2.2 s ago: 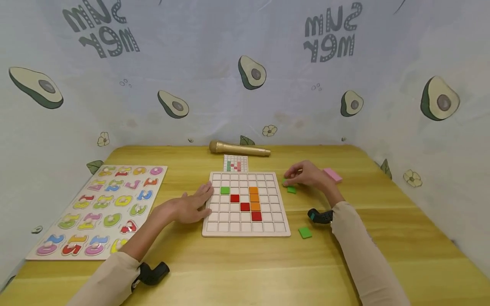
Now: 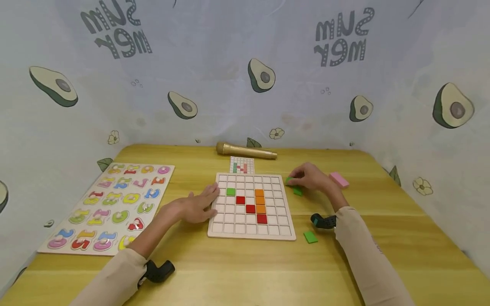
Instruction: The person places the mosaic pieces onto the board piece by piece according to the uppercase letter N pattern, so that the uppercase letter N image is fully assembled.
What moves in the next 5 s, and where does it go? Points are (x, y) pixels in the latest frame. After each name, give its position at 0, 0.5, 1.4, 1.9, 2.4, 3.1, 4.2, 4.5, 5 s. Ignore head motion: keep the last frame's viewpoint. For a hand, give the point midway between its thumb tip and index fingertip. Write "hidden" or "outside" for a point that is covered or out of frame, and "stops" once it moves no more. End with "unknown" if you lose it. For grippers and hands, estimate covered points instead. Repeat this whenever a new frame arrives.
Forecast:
green square mosaic tile: (289, 180) (266, 178) (240, 191) (234, 198) stops
right hand: (297, 182) (276, 177) (250, 191) (242, 196) (240, 198) (238, 201) (238, 201) (246, 198) (276, 192)

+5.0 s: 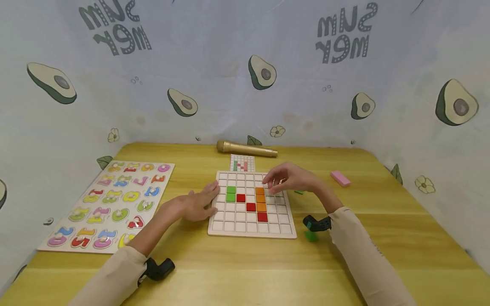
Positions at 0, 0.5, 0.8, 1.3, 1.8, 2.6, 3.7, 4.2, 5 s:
green square mosaic tile: (299, 191) (299, 191) (300, 189) (299, 189) (297, 189) (297, 189) (296, 188) (287, 185) (262, 192)
right hand: (276, 191) (302, 188) (307, 189) (310, 191) (309, 191) (310, 192) (310, 189) (299, 186) (272, 193)

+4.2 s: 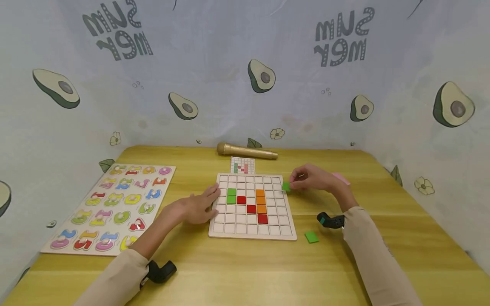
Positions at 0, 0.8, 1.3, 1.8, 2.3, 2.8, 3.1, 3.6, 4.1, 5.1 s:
green square mosaic tile: (286, 186) (262, 194) (250, 204) (241, 209) (236, 208) (233, 210) stops
right hand: (299, 188) (272, 194) (261, 205) (251, 208) (247, 207) (244, 209) (244, 213) (242, 212) (242, 213) (269, 214)

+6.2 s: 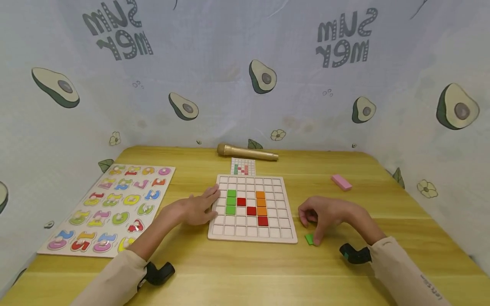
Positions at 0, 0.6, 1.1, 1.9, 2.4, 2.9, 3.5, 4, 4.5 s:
green square mosaic tile: (310, 239) (298, 219) (295, 210) (294, 209) (293, 207) (293, 204) (289, 197) (271, 196) (251, 203)
right hand: (321, 237) (309, 221) (306, 212) (306, 213) (304, 209) (305, 209) (300, 198) (282, 196) (260, 204)

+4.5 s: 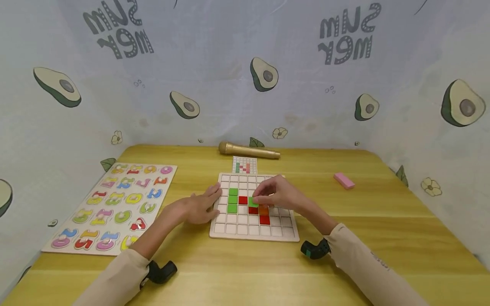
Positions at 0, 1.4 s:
green square mosaic tile: (253, 201) (235, 217)
right hand: (262, 203) (244, 216)

